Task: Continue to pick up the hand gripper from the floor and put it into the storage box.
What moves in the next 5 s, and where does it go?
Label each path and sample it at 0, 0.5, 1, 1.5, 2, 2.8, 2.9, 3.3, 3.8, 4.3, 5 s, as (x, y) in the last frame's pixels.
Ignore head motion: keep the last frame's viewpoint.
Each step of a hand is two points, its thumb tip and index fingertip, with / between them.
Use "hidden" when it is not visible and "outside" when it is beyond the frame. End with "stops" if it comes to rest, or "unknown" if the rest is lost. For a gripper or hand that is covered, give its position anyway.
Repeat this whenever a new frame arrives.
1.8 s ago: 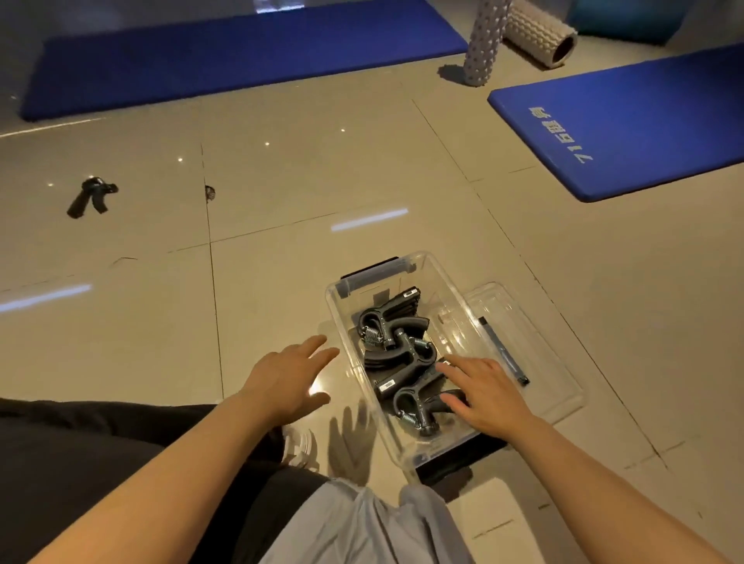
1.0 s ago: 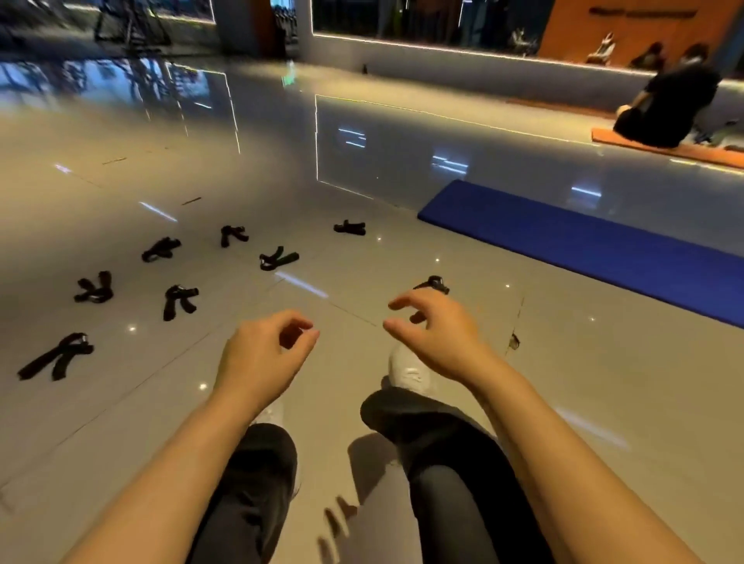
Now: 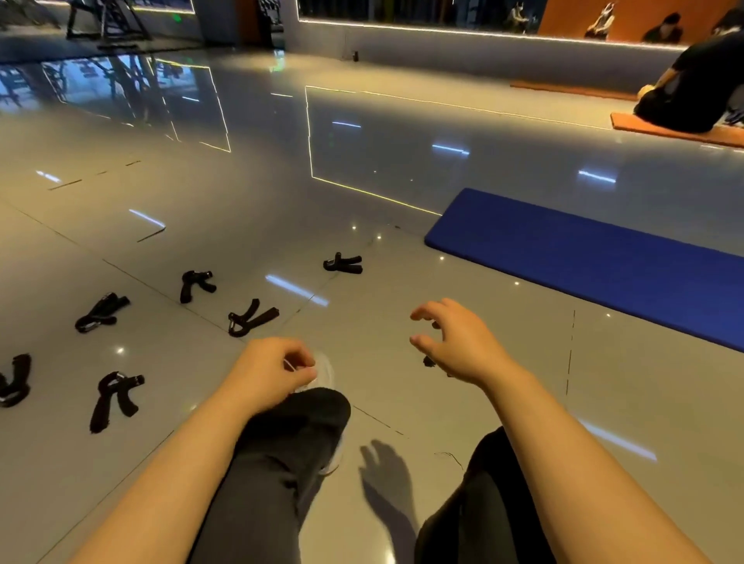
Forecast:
dark gray hand gripper: (431, 349) (431, 349) (431, 349) (450, 348) (429, 335) (400, 309) (401, 313) (401, 314) (402, 314) (406, 303) (439, 325)
dark gray hand gripper: (343, 264) (343, 264) (343, 264) (343, 264) (343, 264) (343, 264) (343, 264) (342, 264) (346, 271) (357, 289) (393, 309)
left hand: (323, 364)/(322, 355) (347, 257)/(345, 246) (399, 261)/(401, 257) (419, 272)/(421, 275) (411, 278)/(410, 284) (368, 274)/(367, 260) (367, 273)/(366, 258) (364, 275)/(369, 260) (361, 286)/(370, 272) (366, 304)/(376, 288) (399, 342)/(427, 298)
right hand: (411, 332)/(410, 311) (432, 282)/(434, 263) (431, 338)/(443, 334) (430, 348)/(446, 342) (430, 345)/(433, 323) (402, 318)/(414, 301) (402, 318)/(415, 308) (403, 316)/(417, 308) (404, 320)/(416, 307) (399, 304)/(411, 303) (419, 352)/(450, 319)

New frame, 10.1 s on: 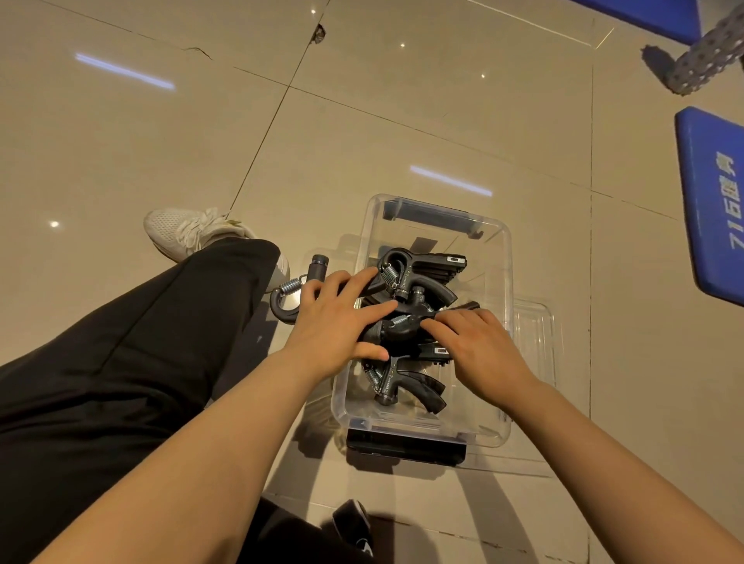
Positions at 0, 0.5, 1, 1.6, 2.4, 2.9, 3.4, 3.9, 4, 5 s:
dark gray hand gripper: (415, 323) (416, 319) (415, 323) (402, 374) (402, 371) (397, 376) stops
dark gray hand gripper: (323, 298) (328, 303) (325, 285) (317, 284) (321, 290) (437, 274) (409, 329) stops
left hand: (389, 349)/(399, 293) (398, 320)/(399, 274) (393, 339)/(405, 275) (386, 330)/(397, 275) (389, 341)/(399, 268) (489, 314)/(471, 215) (368, 374)/(362, 261) (369, 372)/(364, 260) stops
right hand: (467, 355)/(432, 325) (445, 326)/(425, 302) (430, 345)/(424, 294) (416, 390)/(412, 338) (397, 379)/(407, 331) (446, 319)/(452, 282) (405, 356)/(396, 330) (394, 351)/(387, 326) (388, 347)/(385, 325) (364, 326)/(388, 290)

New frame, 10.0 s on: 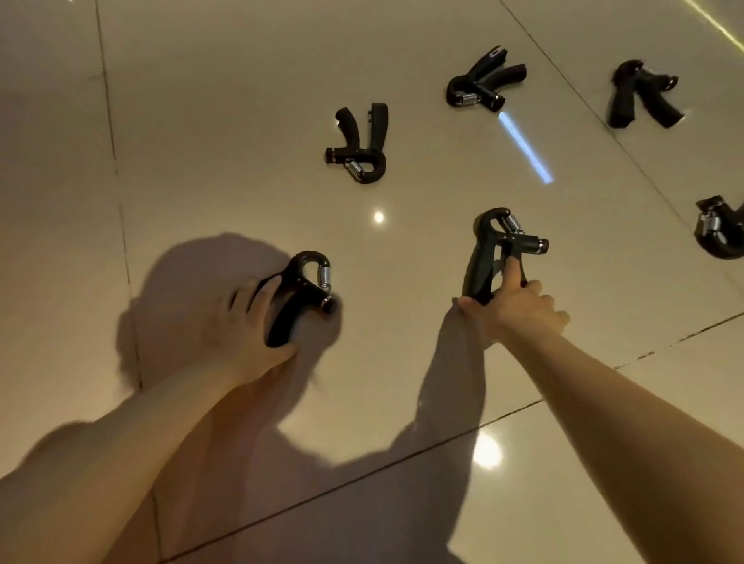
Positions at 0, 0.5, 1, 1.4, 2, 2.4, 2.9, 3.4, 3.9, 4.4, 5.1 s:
dark gray hand gripper: (294, 294) (299, 308) (318, 327) (328, 340) outside hidden hidden hidden hidden hidden hidden
dark gray hand gripper: (501, 252) (507, 255) (503, 387) (500, 394) outside hidden hidden hidden hidden hidden hidden
left hand: (302, 343)/(272, 277) (320, 372)/(278, 302) (321, 385)/(289, 303) (339, 406)/(293, 323) outside unknown
right hand: (460, 297)/(511, 259) (453, 300)/(468, 273) (484, 459)/(499, 390) (503, 463)/(510, 372) outside unknown

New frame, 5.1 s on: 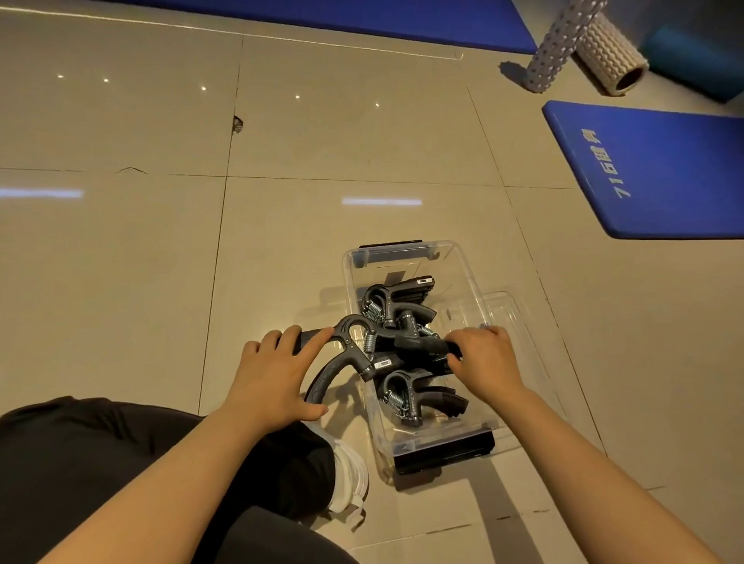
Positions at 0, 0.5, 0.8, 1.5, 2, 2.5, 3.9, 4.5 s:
dark gray hand gripper: (338, 352) (340, 353) (342, 351) (335, 349) (337, 349) (363, 380) (418, 375) (421, 384)
dark gray hand gripper: (421, 347) (415, 369) (414, 373) (409, 389) (409, 389) hidden hidden hidden
left hand: (325, 417)/(328, 328) (327, 420)/(320, 337) (325, 419)/(316, 340) (316, 419)/(316, 339) (329, 403)/(324, 329) (364, 443)/(351, 360) (377, 444)/(364, 375) (384, 470)/(395, 405)
right hand: (448, 349)/(445, 340) (447, 349)/(436, 337) (434, 389)/(425, 341) (406, 306)/(397, 278) (409, 316)/(405, 298) (385, 398)/(385, 372) (440, 418)/(427, 411) (434, 394)/(422, 344)

